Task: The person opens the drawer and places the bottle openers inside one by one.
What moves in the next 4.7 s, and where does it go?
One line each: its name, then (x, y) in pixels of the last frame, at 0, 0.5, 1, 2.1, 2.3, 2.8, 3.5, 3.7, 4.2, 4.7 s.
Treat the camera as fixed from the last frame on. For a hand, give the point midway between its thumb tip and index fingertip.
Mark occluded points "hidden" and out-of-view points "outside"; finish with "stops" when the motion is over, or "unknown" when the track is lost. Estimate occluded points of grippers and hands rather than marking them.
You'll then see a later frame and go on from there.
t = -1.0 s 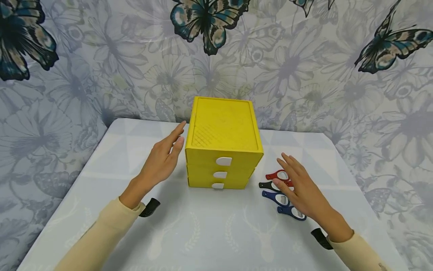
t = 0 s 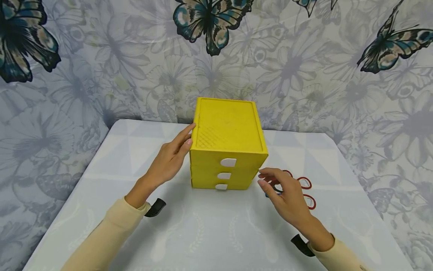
yellow top drawer with white handle: (229, 161) (229, 161) (228, 160) (229, 168) (228, 171) (229, 178) (229, 189) (229, 193) (229, 199) (229, 199)
right hand: (260, 178) (241, 171) (235, 168) (234, 175) (234, 178) (235, 188) (236, 200) (236, 204) (237, 211) (246, 219)

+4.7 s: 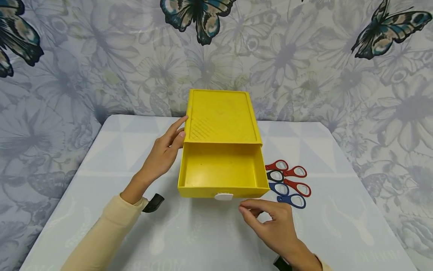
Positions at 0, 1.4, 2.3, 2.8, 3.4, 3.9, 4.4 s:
right hand: (240, 210) (278, 188) (296, 175) stops

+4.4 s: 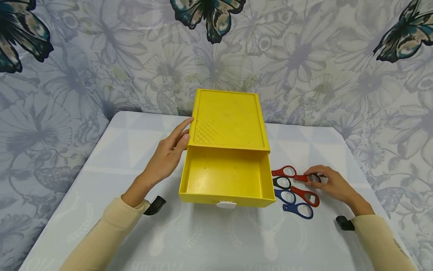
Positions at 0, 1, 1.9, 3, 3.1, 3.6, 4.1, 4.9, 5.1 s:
red bottle opener: (308, 178) (302, 164) (290, 157) (255, 164) (249, 166) (227, 172) (213, 173) (215, 171) (211, 173)
right hand: (306, 181) (301, 166) (290, 161) (253, 170) (248, 171) (222, 178) (208, 178) (211, 177) (208, 179)

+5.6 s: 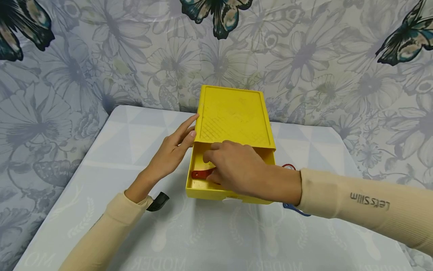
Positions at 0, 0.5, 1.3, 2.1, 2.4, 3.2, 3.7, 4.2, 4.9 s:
blue bottle opener: (297, 209) (297, 209) (297, 209) (297, 209) (297, 209) (301, 204) (303, 207) (309, 193) (308, 179)
right hand: (207, 175) (224, 168) (280, 155) (300, 184) (301, 198) (302, 209) (303, 210) (306, 198) (309, 186)

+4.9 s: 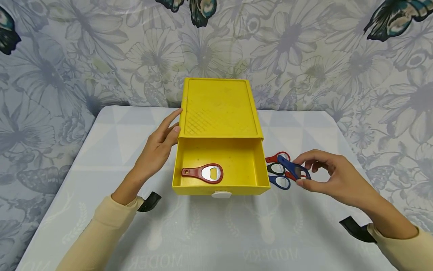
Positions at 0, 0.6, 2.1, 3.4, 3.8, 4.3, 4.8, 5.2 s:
yellow top drawer with white handle: (221, 190) (221, 190) (221, 190) (221, 190) (221, 190) (221, 190) (222, 188) (222, 177)
blue bottle opener: (294, 168) (273, 166) (239, 159) (245, 164) stops
right hand: (297, 175) (276, 172) (239, 165) (247, 190) (243, 215) (233, 208) (232, 199) (231, 185)

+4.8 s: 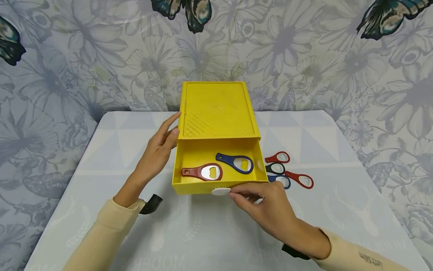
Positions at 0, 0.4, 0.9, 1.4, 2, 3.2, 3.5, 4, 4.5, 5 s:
yellow top drawer with white handle: (221, 187) (220, 176) (219, 160) (218, 152) (219, 148) stops
yellow middle drawer with white handle: hidden hidden hidden (217, 163) (217, 163) (218, 162) (218, 163) (218, 176) (218, 187) (218, 199)
right hand: (230, 197) (228, 184) (226, 167) (225, 158) (227, 154) (222, 167) (222, 169) (223, 184) (224, 196) (224, 208)

